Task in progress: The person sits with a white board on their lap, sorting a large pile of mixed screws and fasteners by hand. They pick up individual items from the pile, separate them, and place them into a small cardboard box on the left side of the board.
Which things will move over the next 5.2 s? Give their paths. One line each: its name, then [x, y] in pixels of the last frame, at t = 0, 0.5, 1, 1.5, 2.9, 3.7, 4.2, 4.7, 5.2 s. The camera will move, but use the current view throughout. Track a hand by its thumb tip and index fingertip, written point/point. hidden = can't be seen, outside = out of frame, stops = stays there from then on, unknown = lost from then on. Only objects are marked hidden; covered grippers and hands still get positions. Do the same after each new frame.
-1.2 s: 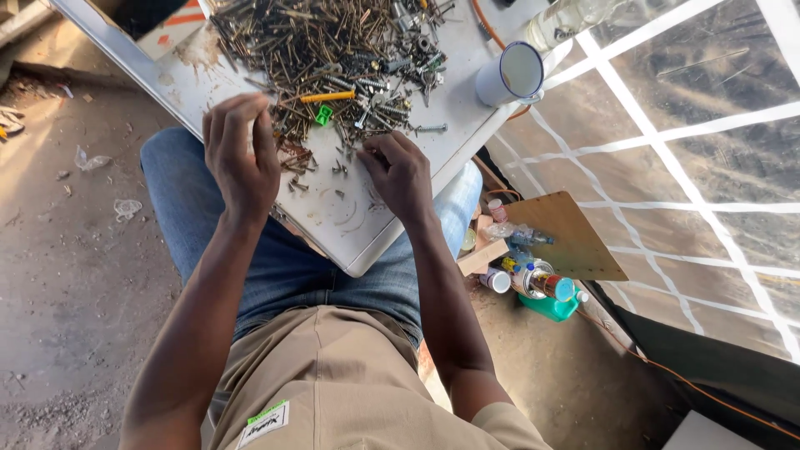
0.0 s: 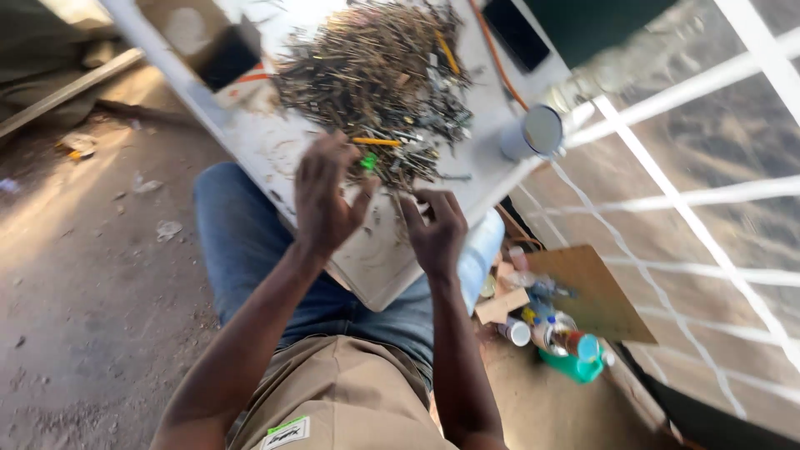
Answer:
small dark screws: hidden hidden hidden hidden [459, 216] [461, 215] [446, 204] [430, 191] [409, 188]
left hand: [378, 179]/[358, 150] [367, 187]/[361, 179] [364, 186]/[362, 185] [362, 186]/[361, 188] stops
right hand: [402, 199]/[415, 193] [394, 194]/[405, 189] [415, 196]/[419, 193] [412, 189]/[412, 182] [449, 204]/[451, 208] [447, 204]/[451, 208] [395, 182]/[412, 176] [403, 183]/[409, 180] [387, 189]/[393, 181]

